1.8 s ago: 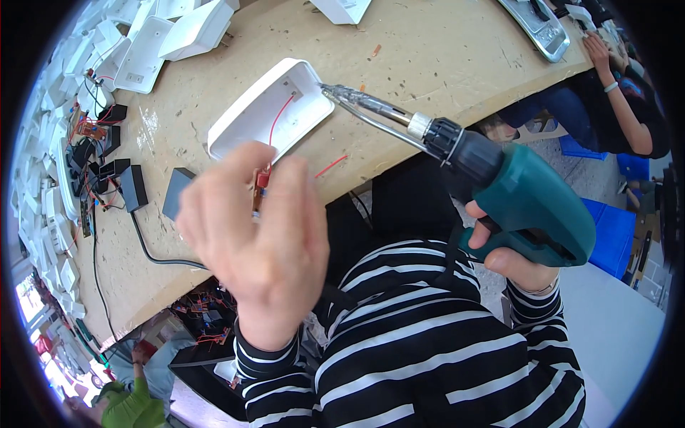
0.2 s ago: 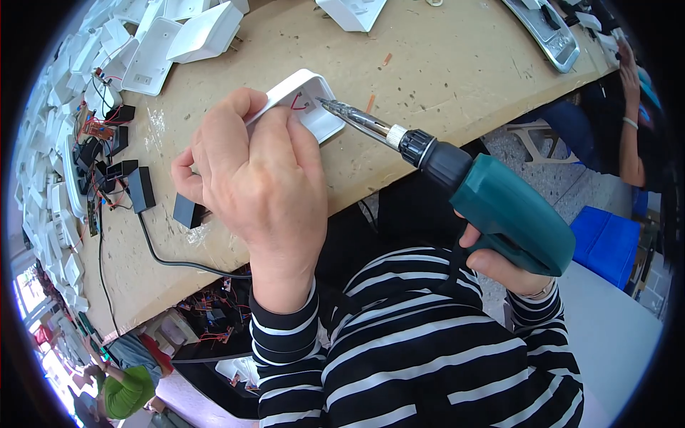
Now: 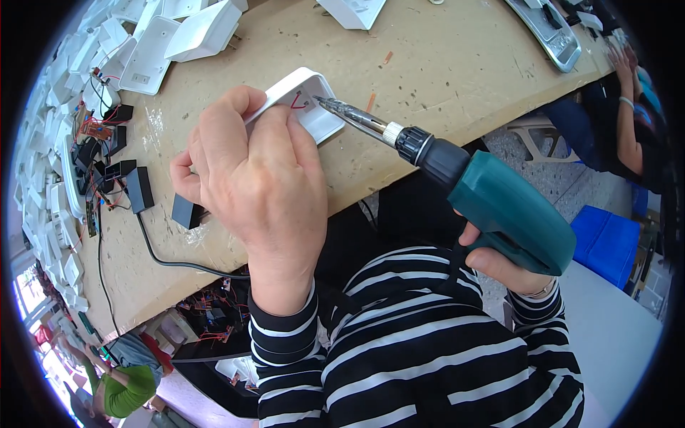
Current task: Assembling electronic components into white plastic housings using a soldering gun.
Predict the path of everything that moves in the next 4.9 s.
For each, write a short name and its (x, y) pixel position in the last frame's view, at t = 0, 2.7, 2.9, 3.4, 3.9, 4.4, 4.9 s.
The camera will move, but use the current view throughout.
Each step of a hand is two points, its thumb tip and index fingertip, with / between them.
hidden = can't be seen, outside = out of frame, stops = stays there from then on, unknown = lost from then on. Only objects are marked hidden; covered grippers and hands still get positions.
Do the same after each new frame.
green soldering gun: (490, 196) (468, 181) (470, 182) (501, 206) (536, 189) (599, 171) (623, 171)
white plastic housing: (291, 110) (289, 110) (288, 110) (289, 110) (288, 110) (289, 116) (123, 351)
small black box: (187, 211) (187, 211) (187, 211) (187, 211) (187, 211) (187, 211) (200, 313)
circuit board with red wires: (293, 106) (292, 107) (292, 107) (292, 107) (292, 107) (262, 161) hidden
left hand: (282, 121)/(282, 123) (282, 115)/(277, 112) (282, 116)/(277, 112) (282, 117)/(277, 114) (283, 118)/(275, 113) (271, 145)/(241, 101) (139, 355)/(122, 317)
right hand: (458, 255)/(477, 182) (445, 251)/(462, 170) (445, 251)/(461, 172) (459, 262)/(481, 186) (497, 264)/(507, 167) (579, 238)/(571, 152) (605, 227)/(594, 159)

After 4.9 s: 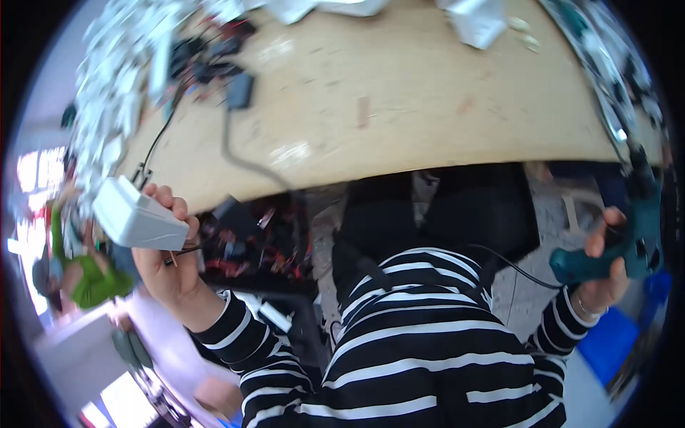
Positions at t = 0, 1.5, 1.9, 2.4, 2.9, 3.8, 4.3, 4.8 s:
green soldering gun: (640, 219) (629, 188) (608, 187) (632, 234) (625, 234) (600, 127) (592, 120) (601, 129)
white plastic housing: hidden (341, 16) (368, 55) hidden hidden (367, 65) stops
white plastic housing: hidden (594, 52) (594, 52) (594, 52) (591, 34) (547, 88) (531, 76) (528, 80)
small black box: hidden (617, 89) (617, 89) (617, 89) (608, 55) (536, 56) (452, 74) (452, 74)
left hand: (154, 228)/(156, 189) (374, 57)/(364, 55) (390, 118)/(395, 87) (584, 62)/(576, 38) unknown
right hand: (617, 264)/(619, 207) (607, 236)/(600, 172) (593, 230)/(583, 166) (617, 252)/(620, 211) (615, 251)/(614, 214) (605, 150)/(579, 102) (598, 137)/(567, 97) (595, 146)/(575, 106)

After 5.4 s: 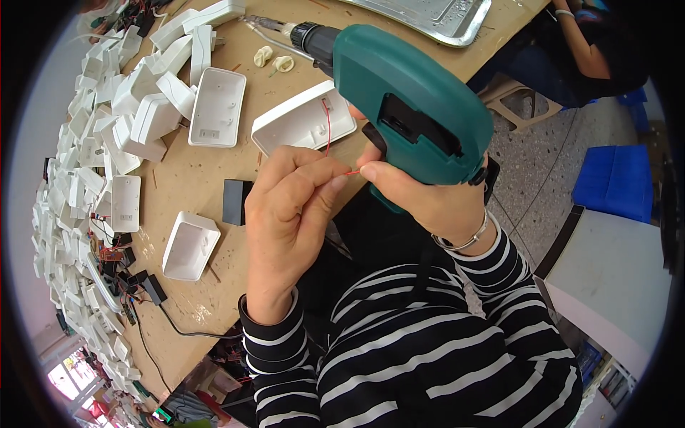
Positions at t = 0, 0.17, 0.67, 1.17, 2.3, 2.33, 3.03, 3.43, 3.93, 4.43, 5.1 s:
green soldering gun: (401, 96) (380, 109) (508, 160) (490, 246) (448, 204) (446, 203) (438, 190) (437, 192) (440, 194) (462, 207) (488, 210)
white plastic housing: (304, 121) (304, 121) (304, 122) (312, 117) (310, 112) stops
circuit board with red wires: (334, 174) (340, 176) (325, 186) (326, 181) stops
left hand: (341, 181)/(343, 169) (344, 182)/(344, 170) (295, 145)/(294, 139) (304, 130)/(302, 124) (306, 125)/(302, 122) stops
right hand: (369, 168)/(369, 120) (379, 148)/(389, 96) (445, 215)/(457, 150) (446, 273)/(454, 234) (425, 253)/(426, 211) (424, 251)/(425, 209) (413, 242)/(419, 210) (411, 247)/(423, 217) (412, 252)/(422, 215) (423, 262)/(439, 222) (441, 275)/(456, 204)

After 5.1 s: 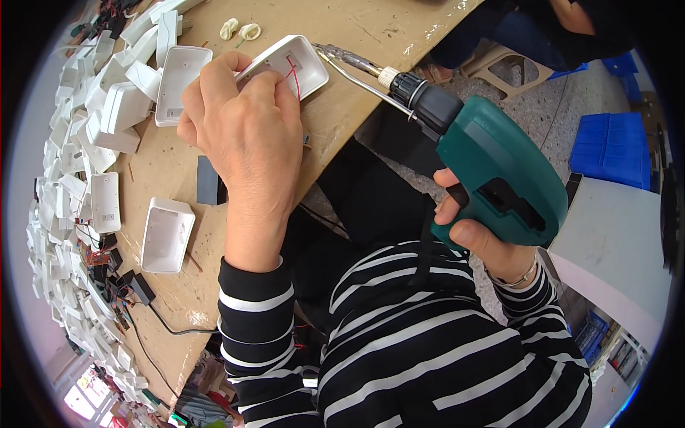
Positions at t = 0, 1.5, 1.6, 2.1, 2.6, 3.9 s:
green soldering gun: (490, 158) hidden hidden hidden outside (200, 157)
white plastic housing: (283, 71) (280, 403) (286, 409) hidden hidden hidden
circuit board with red wires: hidden (125, 305) (125, 305) (125, 304) (126, 303) (198, 281)
left hand: (278, 86)/(274, 83) (292, 412)/(262, 400) (283, 407)/(253, 395) (112, 271)/(105, 267) (110, 308)/(124, 300) (200, 251)/(189, 242)

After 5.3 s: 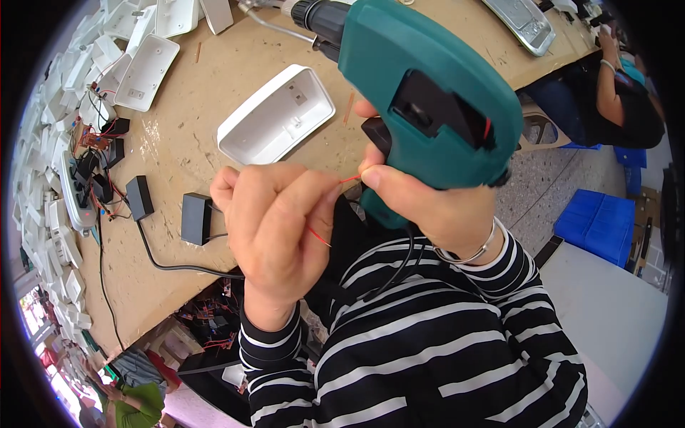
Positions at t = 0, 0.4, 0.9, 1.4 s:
green soldering gun: (417, 91) (506, 113) (498, 209) (478, 198)
white plastic housing: (276, 116) (276, 116) (285, 106) (286, 104)
circuit board with red wires: (316, 219) (319, 201) (300, 163) (302, 158)
left hand: (332, 183)/(327, 176) (306, 166)/(299, 158) (285, 126)/(284, 123) (285, 120)/(280, 114)
right hand: (369, 177)/(363, 103) (430, 182)/(445, 94) (464, 269)/(460, 204) (444, 262)/(438, 198)

